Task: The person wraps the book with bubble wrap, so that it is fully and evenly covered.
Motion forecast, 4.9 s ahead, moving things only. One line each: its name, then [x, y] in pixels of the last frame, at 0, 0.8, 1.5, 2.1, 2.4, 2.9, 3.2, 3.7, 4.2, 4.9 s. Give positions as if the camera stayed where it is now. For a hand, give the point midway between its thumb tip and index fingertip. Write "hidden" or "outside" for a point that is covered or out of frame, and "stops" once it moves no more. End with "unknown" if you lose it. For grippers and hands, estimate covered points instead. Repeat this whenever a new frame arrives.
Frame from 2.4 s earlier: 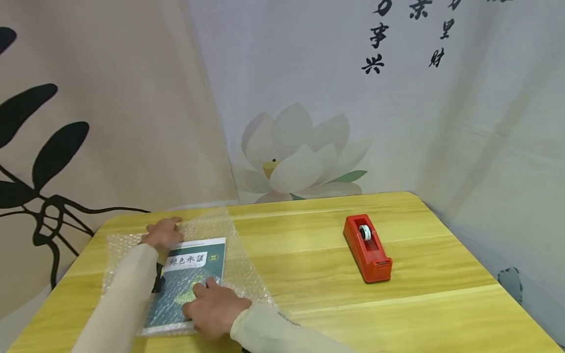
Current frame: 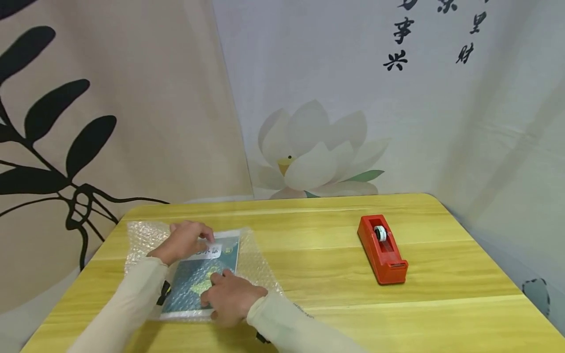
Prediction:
left hand: [207, 247] [206, 262] [207, 260] [207, 261] [200, 255] [174, 238] [162, 233] [141, 233] [142, 242] [140, 246]
right hand: [201, 315] [208, 308] [208, 297] stops

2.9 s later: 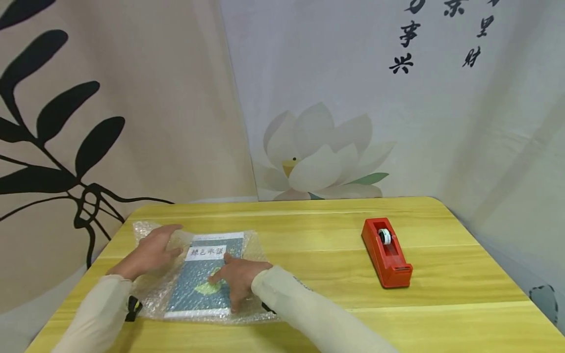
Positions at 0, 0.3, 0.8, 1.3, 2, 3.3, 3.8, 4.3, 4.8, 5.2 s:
left hand: [179, 237] [167, 232] [147, 233] [148, 241] [145, 245] [202, 241] [214, 251] [217, 257] [205, 258] [204, 269]

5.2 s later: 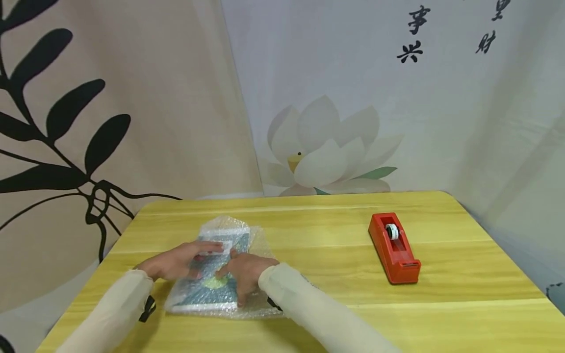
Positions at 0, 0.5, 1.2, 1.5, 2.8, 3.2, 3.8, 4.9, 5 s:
right hand: [220, 292] [219, 292] [267, 272] [281, 283] [270, 283] [263, 275] [253, 263] [227, 286] [226, 287]

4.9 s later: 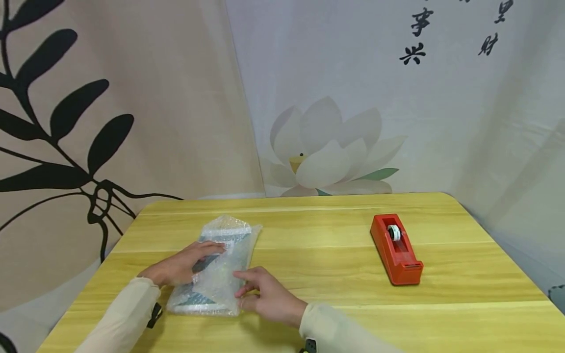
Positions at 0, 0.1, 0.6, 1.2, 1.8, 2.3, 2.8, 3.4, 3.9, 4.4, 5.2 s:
left hand: [210, 264] [210, 263] [212, 265] [213, 265] [214, 266] [214, 269] [213, 267] [215, 275] stops
right hand: [229, 286] [228, 288] [221, 293] [219, 296] [222, 303] [225, 306] [227, 307] [226, 308] [223, 293] [247, 281] [277, 263]

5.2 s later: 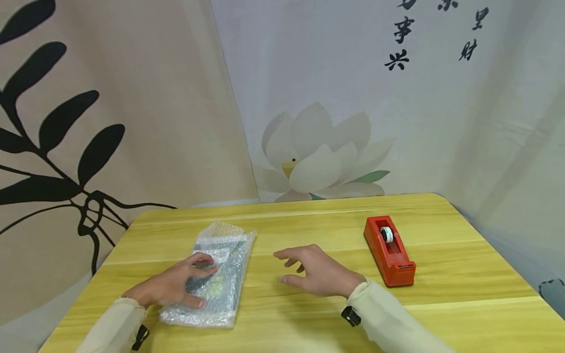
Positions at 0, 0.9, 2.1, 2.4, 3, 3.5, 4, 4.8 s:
right hand: [271, 268] [310, 263] [356, 255] [364, 254] [384, 249] [395, 254] [396, 264] [393, 251]

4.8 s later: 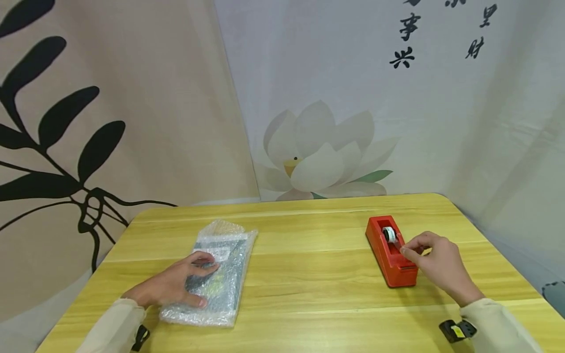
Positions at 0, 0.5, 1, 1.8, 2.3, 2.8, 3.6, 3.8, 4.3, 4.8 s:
strip of clear tape: [397, 244] [393, 226] [391, 220] [386, 214] [387, 207] [386, 203] [385, 201] [384, 198] [392, 208] [399, 230]
right hand: [396, 252] [389, 223] [387, 213] [385, 201] [384, 192] [384, 183] [384, 182] [384, 177] [396, 196] [407, 243]

